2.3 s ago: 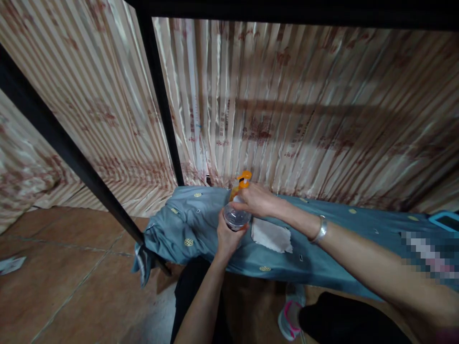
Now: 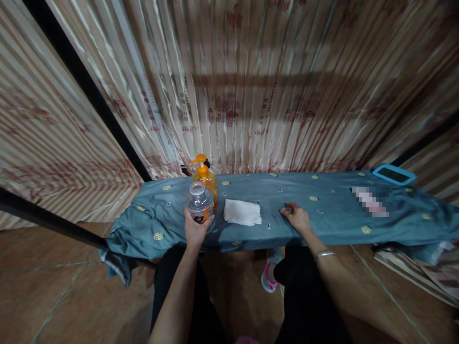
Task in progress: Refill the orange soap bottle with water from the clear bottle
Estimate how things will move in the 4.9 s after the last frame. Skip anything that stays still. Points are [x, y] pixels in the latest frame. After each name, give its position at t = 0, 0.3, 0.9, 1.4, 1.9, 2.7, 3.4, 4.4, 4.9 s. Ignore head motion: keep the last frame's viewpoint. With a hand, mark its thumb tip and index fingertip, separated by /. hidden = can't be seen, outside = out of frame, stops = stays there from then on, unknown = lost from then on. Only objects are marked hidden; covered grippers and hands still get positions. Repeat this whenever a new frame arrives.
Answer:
orange soap bottle: [207, 185] [207, 185] [207, 185] [202, 179] [212, 186] [242, 200] stops
orange pump head with tube: [202, 164] [202, 164] [202, 164] [203, 166] [209, 163] [247, 171] stops
left hand: [212, 214]/[189, 203] [212, 215]/[191, 204] [212, 216]/[193, 204] [212, 216]/[193, 203] [212, 216]/[192, 203] [235, 239]/[221, 220] [251, 203]/[239, 189] stops
right hand: [281, 209]/[285, 205] [288, 210]/[290, 206] [275, 207]/[278, 199] [203, 177]/[206, 168] [201, 173]/[209, 173] [240, 180]/[243, 177] [242, 184]/[241, 181] [242, 186]/[245, 175] [243, 186]/[244, 175]

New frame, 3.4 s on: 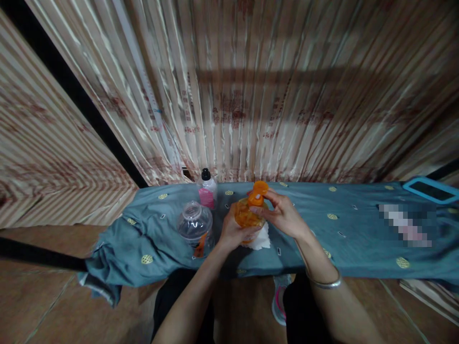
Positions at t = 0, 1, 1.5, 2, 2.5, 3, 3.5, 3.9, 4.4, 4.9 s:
right hand: [251, 206]/[248, 201] [251, 209]/[254, 194] [252, 209]/[253, 194] [251, 209]/[252, 192] [250, 212]/[252, 193] [251, 211]/[252, 191] [251, 209]/[251, 193] [250, 207]/[250, 192] [246, 205]/[252, 191] [255, 200]/[259, 184]

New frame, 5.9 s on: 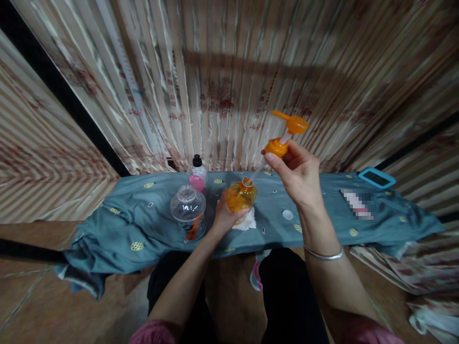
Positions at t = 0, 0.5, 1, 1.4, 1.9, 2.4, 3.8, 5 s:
orange pump head with tube: [278, 146] [281, 149] [272, 153] [305, 140] [278, 145] [297, 146] [390, 213] [297, 210]
right hand: [265, 158]/[271, 149] [268, 158]/[273, 150] [261, 166]/[264, 151] [296, 146]/[297, 140] [265, 160]/[269, 147] [279, 157]/[282, 148] [394, 209]/[385, 208] [295, 205]/[296, 208]

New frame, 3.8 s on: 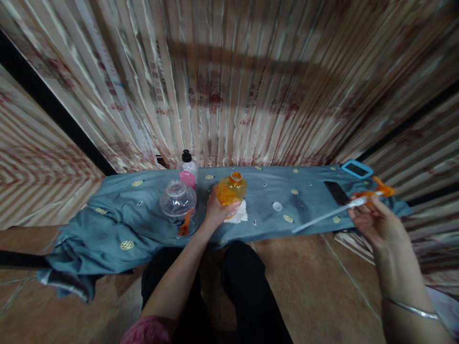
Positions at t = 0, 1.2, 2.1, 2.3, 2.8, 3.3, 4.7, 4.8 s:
clear plastic water bottle: [179, 206] [179, 206] [179, 206] [179, 206] [178, 206] [183, 213] [287, 252] [288, 246]
orange pump head with tube: [364, 199] [286, 201] stops
left hand: [237, 202]/[227, 188] [237, 200]/[226, 185] [238, 213]/[220, 189] [226, 239]/[212, 219] [197, 215]/[159, 198] [201, 222]/[179, 208] [234, 192]/[213, 168] [240, 187]/[217, 161]
right hand: [368, 195]/[361, 195] [283, 197]/[285, 200] [297, 216]/[301, 208] [277, 237]/[277, 226] [218, 275]/[218, 261] [215, 275]/[214, 263] [321, 299]/[290, 267] [319, 289]/[290, 260]

